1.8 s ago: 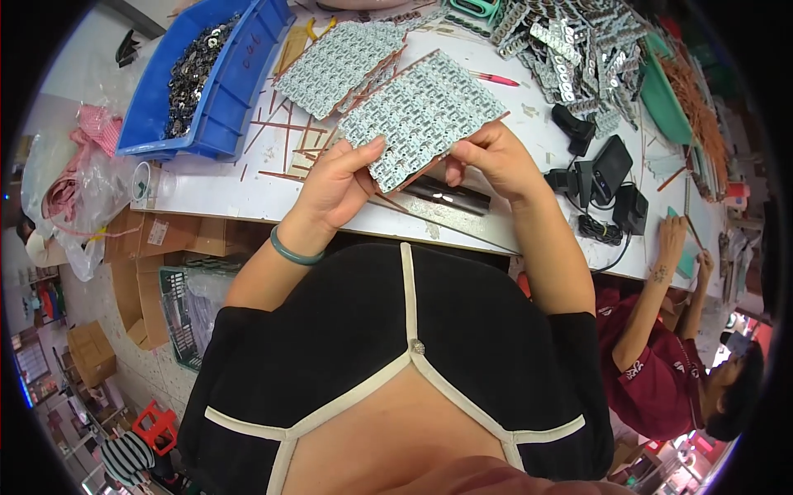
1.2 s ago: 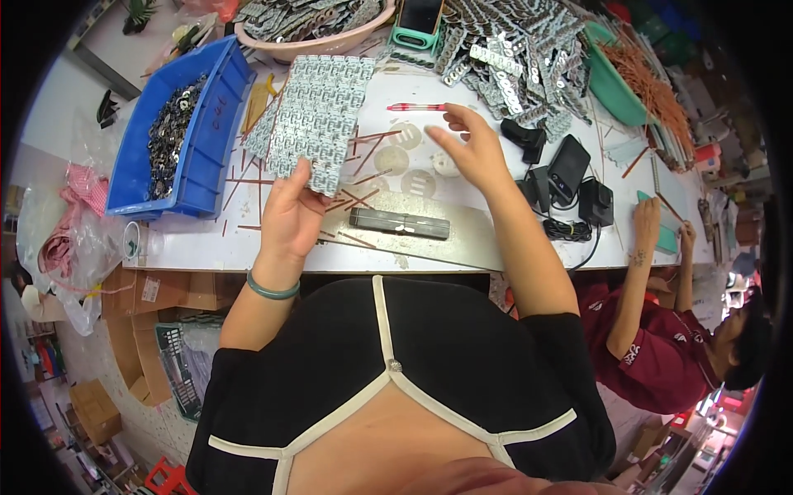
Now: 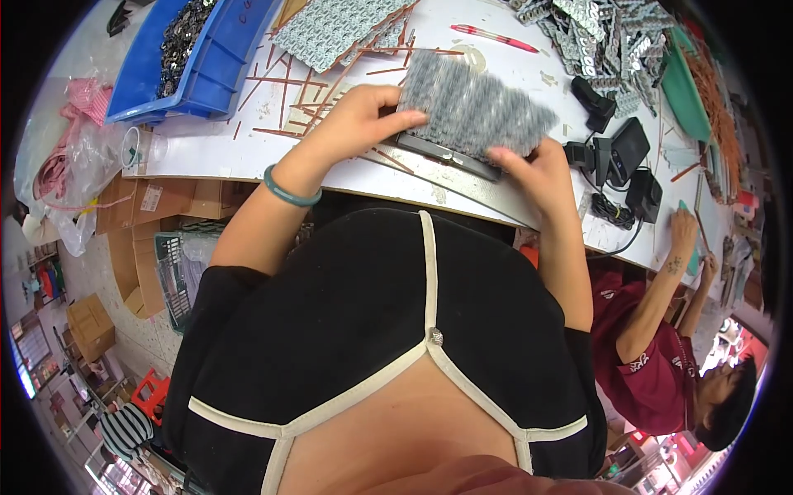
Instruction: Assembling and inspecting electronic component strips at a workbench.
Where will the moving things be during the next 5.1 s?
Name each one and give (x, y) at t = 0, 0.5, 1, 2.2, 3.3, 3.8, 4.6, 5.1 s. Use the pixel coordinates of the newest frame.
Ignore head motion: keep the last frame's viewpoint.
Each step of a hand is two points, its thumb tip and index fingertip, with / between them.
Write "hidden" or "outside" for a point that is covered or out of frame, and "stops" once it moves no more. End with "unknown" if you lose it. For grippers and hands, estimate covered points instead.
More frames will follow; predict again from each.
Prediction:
silver circuit board panel: (475, 111) (479, 73) (450, 29) (502, 93) (499, 127) (496, 134) (484, 123) (481, 117)
left hand: (425, 120)/(417, 116) (422, 77)/(436, 74) (440, 89)/(431, 49) (450, 104)/(449, 75) (453, 50)/(481, 67) (446, 78)/(474, 111) (477, 97)/(478, 83) (481, 89)/(481, 70)
right hand: (492, 150)/(494, 139) (493, 127)/(491, 114) (468, 107)/(496, 51) (580, 128)/(557, 86) (535, 140)/(530, 108) (517, 142)/(505, 109) (492, 122)/(502, 103) (533, 98)/(500, 107)

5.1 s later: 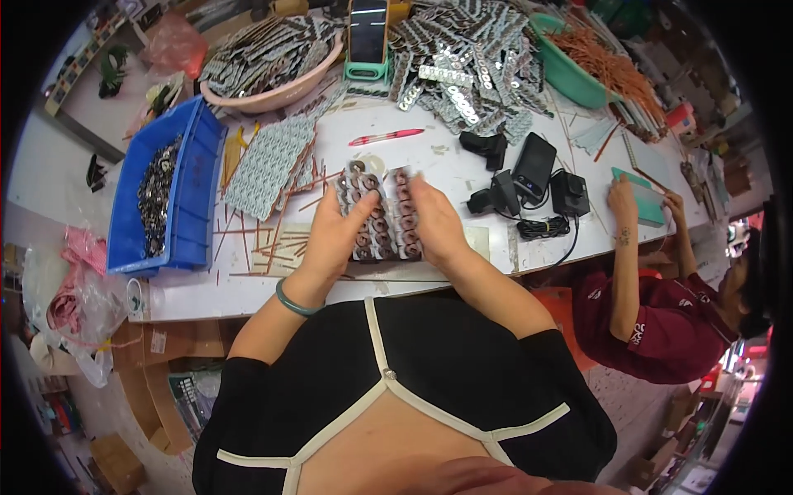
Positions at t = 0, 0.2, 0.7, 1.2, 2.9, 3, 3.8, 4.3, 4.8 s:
silver circuit board panel: (382, 215) (380, 203) (395, 165) (460, 76) hidden hidden hidden hidden hidden
left hand: (373, 194)/(371, 176) (374, 181)/(377, 165) (395, 177)/(389, 147) (374, 216)/(370, 190) (364, 212)/(369, 196) (364, 212)/(369, 196) (347, 199)/(353, 181) (349, 204)/(354, 188) (350, 207)/(354, 190)
right hand: (411, 181)/(392, 201) (391, 171)/(398, 178) (405, 169)/(392, 156) (460, 80)/(456, 92) (498, 220)/(496, 205) (503, 218)/(500, 204) (558, 204)/(561, 194) (556, 201)/(558, 193) (546, 202)/(546, 196)

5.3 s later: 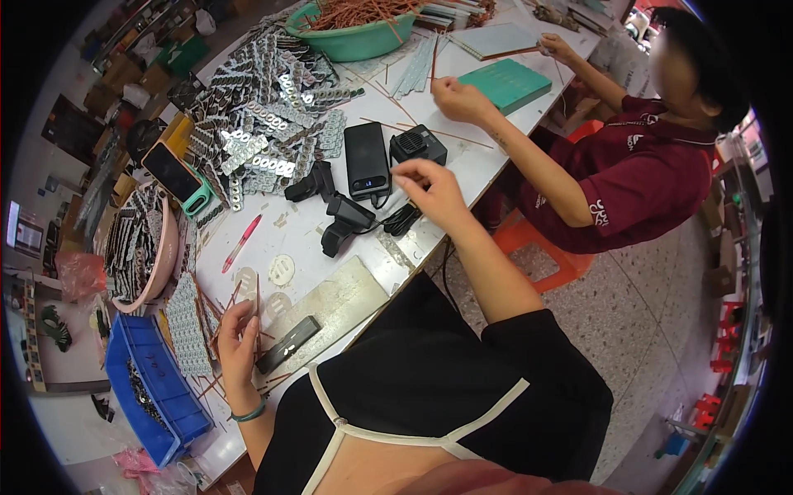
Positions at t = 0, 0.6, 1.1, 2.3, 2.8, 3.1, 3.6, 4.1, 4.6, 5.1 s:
silver circuit board panel: (188, 324) (188, 324) (194, 329) (253, 318) (266, 326) (265, 316) (229, 305) (206, 304) (263, 332) (266, 310)
left hand: (254, 322)/(250, 307) (234, 338)/(232, 333) (219, 355)/(193, 348) (235, 352)/(185, 335) (255, 359)/(248, 365) (253, 345)/(256, 353) (226, 343)/(231, 331) (227, 344)/(226, 335) (266, 359)/(258, 346) (262, 337)/(258, 326)
right hand: (402, 177)/(400, 168) (332, 237)/(322, 228) (213, 313)/(216, 295) (291, 311)/(278, 290) (302, 321)/(298, 309) (299, 312)/(294, 299) (260, 307)/(266, 308) (243, 308)/(238, 284) (294, 314)/(283, 301) (301, 303)/(308, 298)

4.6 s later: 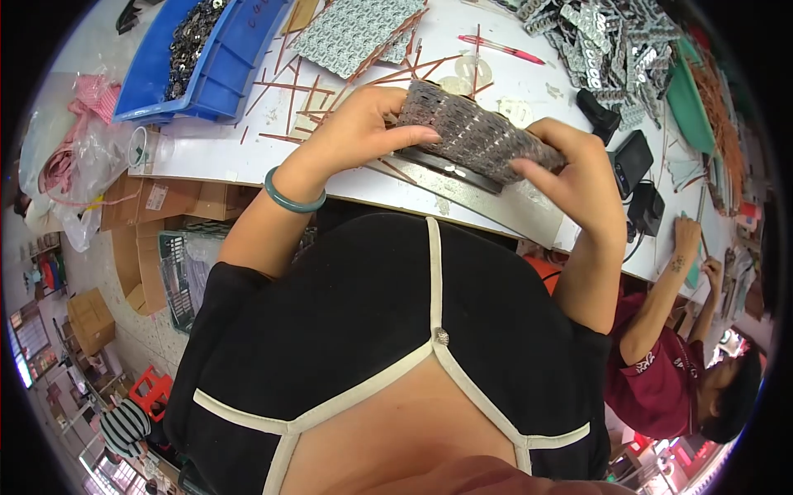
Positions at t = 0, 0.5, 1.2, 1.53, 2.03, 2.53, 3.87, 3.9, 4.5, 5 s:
silver circuit board panel: (477, 134) (474, 115) (471, 82) (418, 13) (509, 125) (500, 136) (468, 136) (464, 132) (512, 87) (500, 112)
left hand: (431, 147)/(436, 127) (435, 122)/(436, 109) (434, 72)/(447, 66) (396, 44)/(399, 32) (414, 61)/(425, 37) (433, 58)/(469, 93) (472, 100)/(480, 94) (463, 96)/(479, 96) (494, 75)/(489, 36) (475, 124)/(490, 94)
right hand: (523, 168)/(530, 148) (504, 154)/(507, 157) (493, 126)/(493, 112) (528, 85)/(543, 65) (554, 136)/(551, 107) (537, 134)/(534, 108) (503, 104)/(482, 112) (508, 100)/(485, 112) (502, 117)/(507, 81) (504, 142)/(510, 107)

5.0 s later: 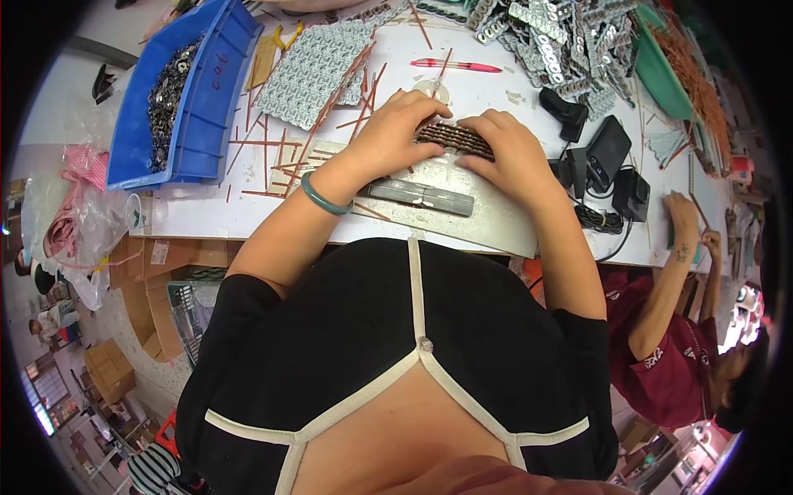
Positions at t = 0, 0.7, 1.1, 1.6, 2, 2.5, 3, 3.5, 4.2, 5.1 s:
silver circuit board panel: (456, 137) (464, 139) (467, 154) (451, 178) (457, 156) (542, 59) outside hidden hidden hidden
silver circuit board panel: (313, 72) (313, 72) (313, 72) (313, 72) (313, 72) (313, 72) (313, 72) (307, 77) (427, 132) (424, 138)
left hand: (439, 151)/(448, 118) (438, 153)/(449, 122) (439, 157)/(459, 122) (444, 148)/(453, 170) (436, 127)/(457, 148) (413, 117)/(417, 108) (425, 139)/(427, 125) (431, 145)/(430, 128) (395, 163)/(398, 140) (384, 147)/(389, 126)
right hand: (470, 162)/(471, 127) (485, 162)/(490, 132) (492, 178)/(496, 144) (482, 151)/(458, 150) (487, 131)/(463, 138) (569, 57)/(555, 53) outside (350, 66)/(368, 37) (490, 168)/(504, 143) (480, 179)/(482, 165)

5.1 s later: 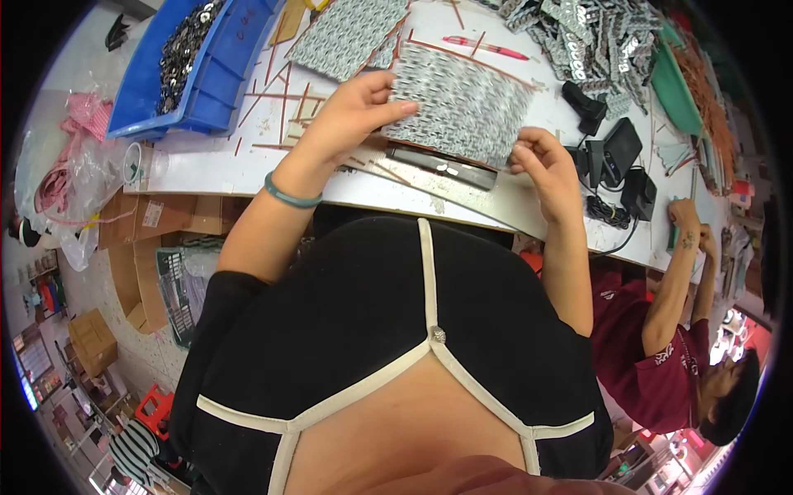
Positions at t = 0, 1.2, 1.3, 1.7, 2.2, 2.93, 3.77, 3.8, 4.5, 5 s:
silver circuit board panel: (458, 105) (475, 127) (468, 134) (462, 140) (466, 119) (474, 132) (463, 131) (464, 129) (460, 151) (446, 144)
left hand: (416, 109)/(421, 91) (422, 127)/(419, 99) (411, 137)/(402, 127) (404, 143)/(395, 135) (406, 132)/(407, 108) (409, 139)/(404, 124) (419, 127)/(392, 129) (419, 126)/(396, 127) (411, 132)/(427, 109) (404, 142)/(409, 131)
right hand: (505, 156)/(505, 143) (524, 163)/(526, 140) (515, 160)/(516, 133) (493, 177)/(498, 167) (490, 164)/(497, 166) (500, 169)/(505, 160) (488, 164)/(495, 159) (490, 162)/(495, 158) (504, 165)/(514, 141) (498, 168)/(505, 164)

